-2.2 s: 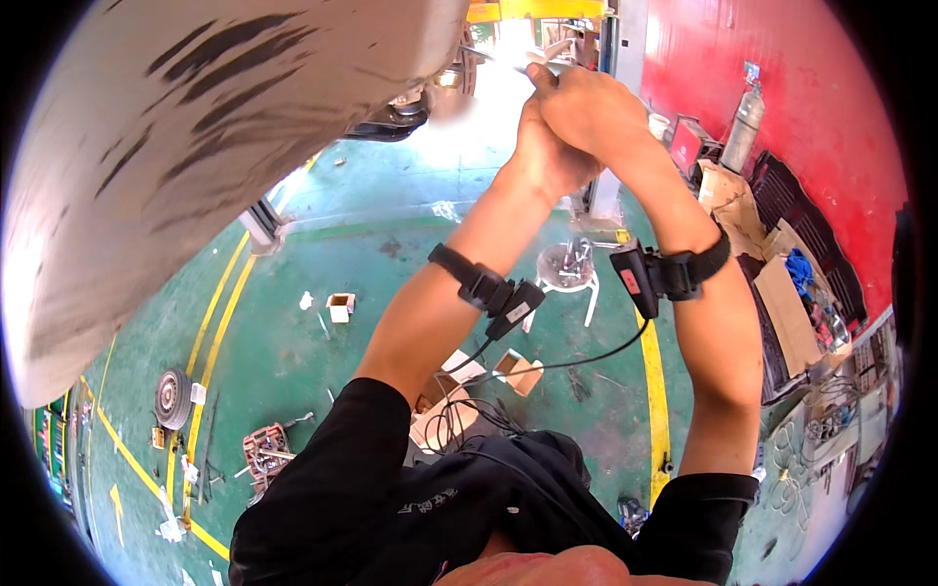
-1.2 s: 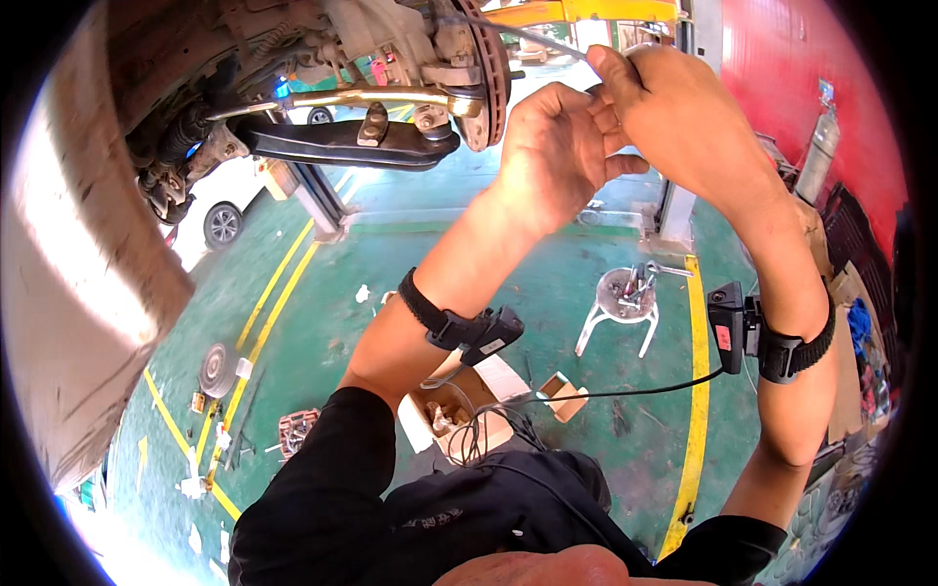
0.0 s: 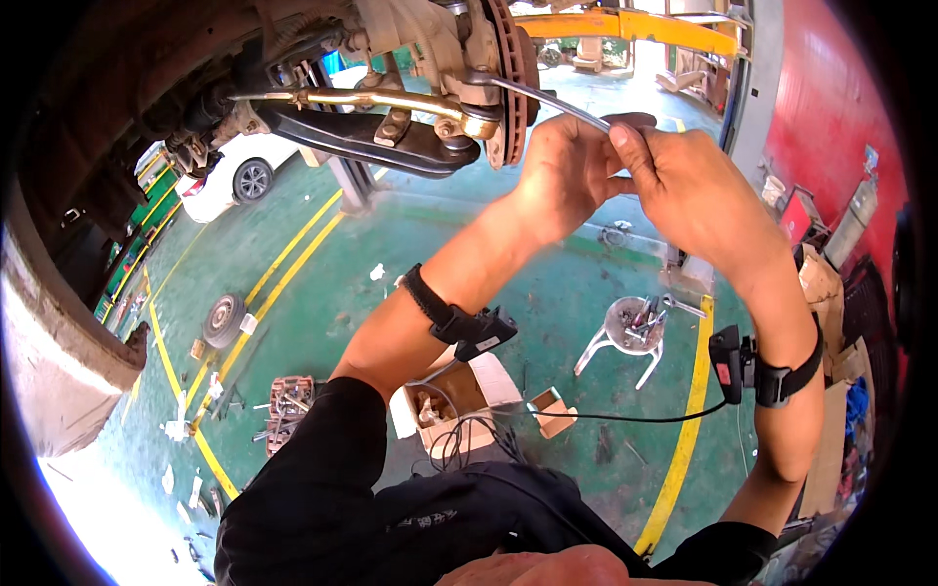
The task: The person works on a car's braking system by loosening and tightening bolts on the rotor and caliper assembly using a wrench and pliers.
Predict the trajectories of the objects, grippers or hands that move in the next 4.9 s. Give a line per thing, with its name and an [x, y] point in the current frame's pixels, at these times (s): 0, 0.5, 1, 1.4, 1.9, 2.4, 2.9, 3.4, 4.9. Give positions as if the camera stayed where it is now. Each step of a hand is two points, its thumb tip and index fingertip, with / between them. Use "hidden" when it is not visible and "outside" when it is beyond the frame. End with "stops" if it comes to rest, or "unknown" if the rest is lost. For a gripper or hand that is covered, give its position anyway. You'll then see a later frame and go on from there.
long metal ring wrench: [554, 101] [554, 106] [564, 94] [595, 92] [564, 118] [619, 77] [618, 102] [543, 90] [571, 99]
left hand: [602, 128]/[653, 124] [620, 116]/[688, 129] [598, 98]/[675, 99] [641, 96]/[699, 97] [622, 138]/[701, 167] [453, 231]/[501, 250] [347, 291]/[381, 293] [356, 321]/[392, 322] [631, 108]/[682, 113]
right hand: [617, 135]/[638, 169] [614, 140]/[645, 174] [608, 110]/[638, 131] [623, 99]/[660, 115] [609, 165]/[645, 180] [661, 121]/[684, 150] [669, 146]/[668, 182] [604, 119]/[607, 136] [619, 123]/[648, 151]

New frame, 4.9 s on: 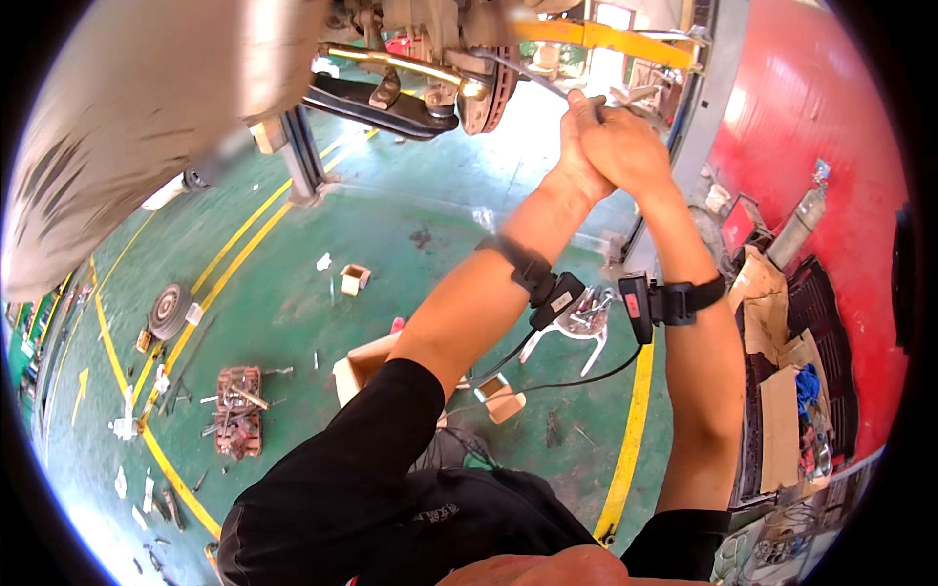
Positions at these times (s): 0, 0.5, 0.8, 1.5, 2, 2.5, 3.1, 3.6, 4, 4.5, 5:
long metal ring wrench: [539, 81] [551, 79] [572, 67] [627, 39] [572, 113] [533, 128] [531, 186] [565, 345] [599, 369] [592, 366] [537, 331]
left hand: [587, 92]/[629, 97] [579, 91]/[629, 106] [605, 104]/[638, 109] [481, 125]/[501, 125] [397, 94]/[399, 65] [415, 79]/[389, 74] [393, 80]/[382, 62] unknown
right hand: [579, 99]/[599, 127] [590, 113]/[610, 128] [586, 124]/[614, 140] [642, 51]/[639, 96] [609, 148]/[602, 179] [576, 152]/[572, 173] [562, 206]/[558, 227] [574, 353]/[579, 366] [598, 376]/[599, 384] [594, 375]/[596, 382] [562, 336]/[569, 339]

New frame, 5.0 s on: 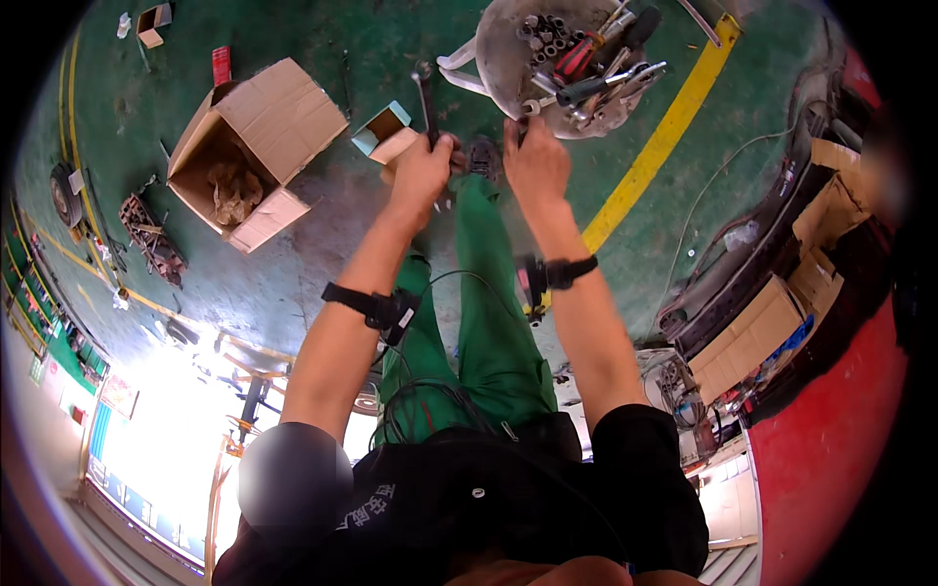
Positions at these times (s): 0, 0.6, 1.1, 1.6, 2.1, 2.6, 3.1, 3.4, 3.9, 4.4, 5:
long metal ring wrench: [431, 123] [495, 55] [518, 53] [523, 67] stops
small metal cotter pin: hidden [541, 134] [570, 141] [508, 223] [393, 459] outside outside outside hidden hidden hidden
left hand: [450, 137]/[459, 144] [506, 75]/[487, 71] [523, 85]/[503, 73] [500, 217]/[503, 210] [347, 486]/[353, 461] outside outside outside unknown
right hand: [506, 128]/[526, 133] [548, 122]/[541, 122] [580, 151]/[570, 142] [517, 228]/[509, 222] [435, 476]/[422, 444] outside outside unknown

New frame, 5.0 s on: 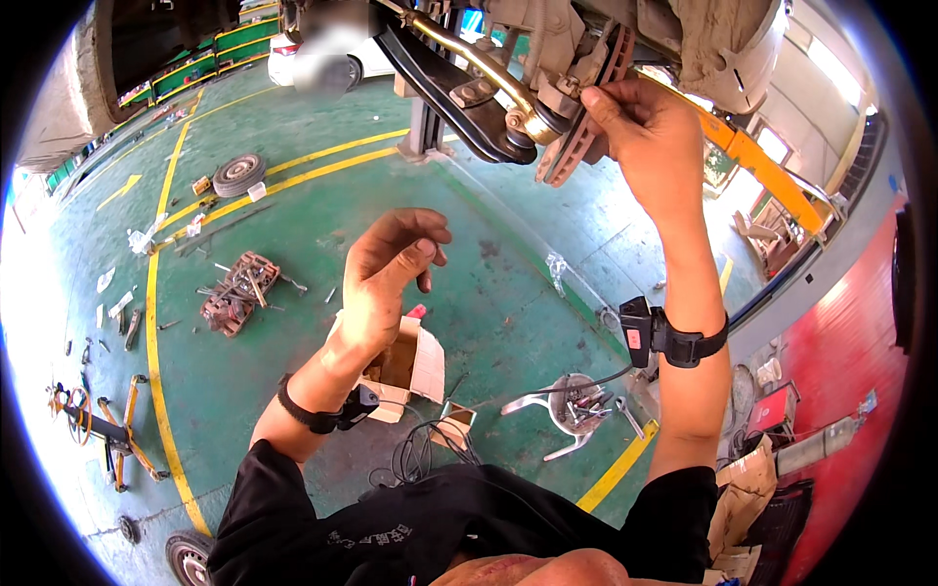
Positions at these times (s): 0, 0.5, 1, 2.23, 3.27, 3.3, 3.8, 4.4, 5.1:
silver slip-joint pliers: [593, 411] [593, 411] [593, 411] [593, 411] [585, 434] [589, 437] [625, 351] [692, 4] outside
left hand: [427, 245]/[440, 224] [479, 130]/[490, 98] [528, 87]/[558, 62] [459, 99]/[428, 90] [416, 180]/[394, 172] [411, 176]/[392, 167] [416, 64]/[398, 33] [569, 123]/[521, 46] [580, 135]/[524, 66]
right hand: [585, 92]/[597, 101] [600, 97]/[614, 113] [587, 87]/[606, 104] [630, 400]/[626, 412] [577, 430]/[574, 439] [579, 433]/[577, 441] [624, 351]/[625, 342] outside outside

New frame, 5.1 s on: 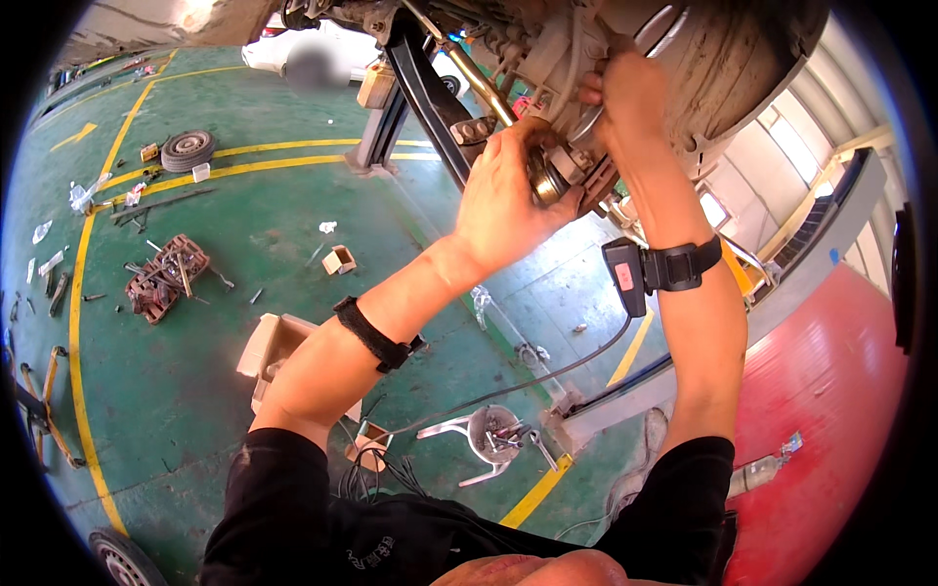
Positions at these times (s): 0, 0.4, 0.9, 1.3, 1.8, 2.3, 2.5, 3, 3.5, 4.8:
silver slip-joint pliers: [623, 76] [623, 74] [655, 83] [654, 108] [655, 103] [628, 104] [617, 106] [613, 106] [613, 105] [635, 123]
left hand: [570, 196]/[541, 124] [571, 197]/[542, 130] [575, 198]/[547, 125] [596, 170]/[558, 123] [593, 175]/[558, 119] [589, 178]/[555, 119] [589, 179]/[553, 118] [588, 177]/[551, 114] [589, 178]/[551, 116] [607, 76]/[609, 82]
right hand: [613, 37]/[612, 50] [613, 28]/[610, 38] [663, 36]/[652, 44] [675, 47]/[652, 40] [673, 53]/[656, 31] [676, 57]/[639, 27] [671, 64]/[626, 29] [671, 58]/[620, 22] [656, 58]/[611, 21] [750, 114]/[714, 59]

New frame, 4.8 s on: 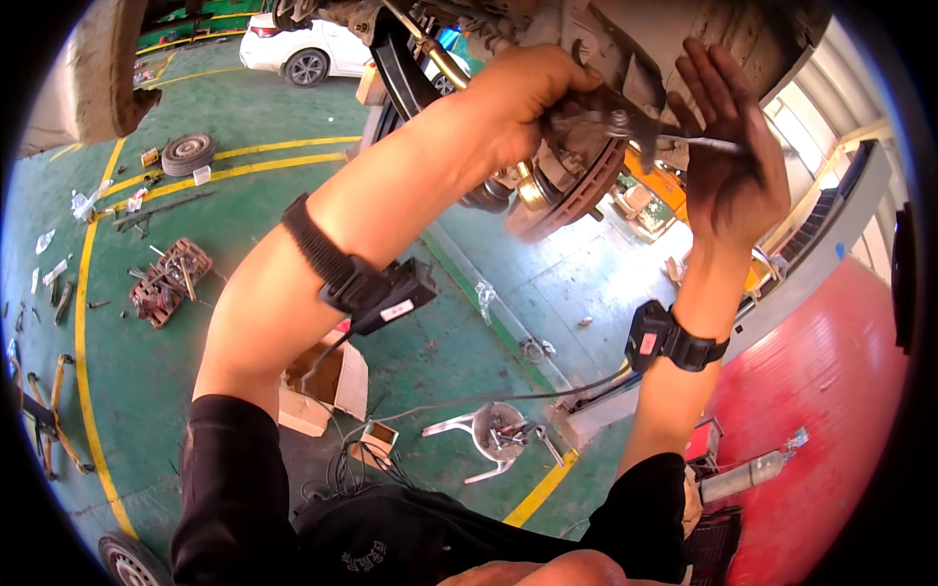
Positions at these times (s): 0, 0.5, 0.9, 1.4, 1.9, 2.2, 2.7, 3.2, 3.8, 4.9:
silver slip-joint pliers: [633, 126] [439, 119] [593, 134] [617, 136] [617, 130] [617, 133] [630, 145] [646, 168] [624, 118] [615, 126]
left hand: [604, 75]/[606, 82] [438, 13]/[463, 19] [575, 50]/[592, 65] [609, 68]/[610, 68] [610, 65]/[608, 62] [606, 68]/[604, 64] [647, 72]/[646, 73] [688, 85]/[691, 89] [636, 52]/[642, 49] [621, 53]/[625, 56]
right hand: [758, 116]/[718, 55] [578, 181]/[620, 122] [678, 193]/[690, 96] [722, 94]/[694, 57] [720, 67]/[679, 40] [719, 80]/[659, 24] [750, 129]/[728, 81] [769, 135]/[760, 114] [743, 77]/[691, 8] [726, 79]/outside

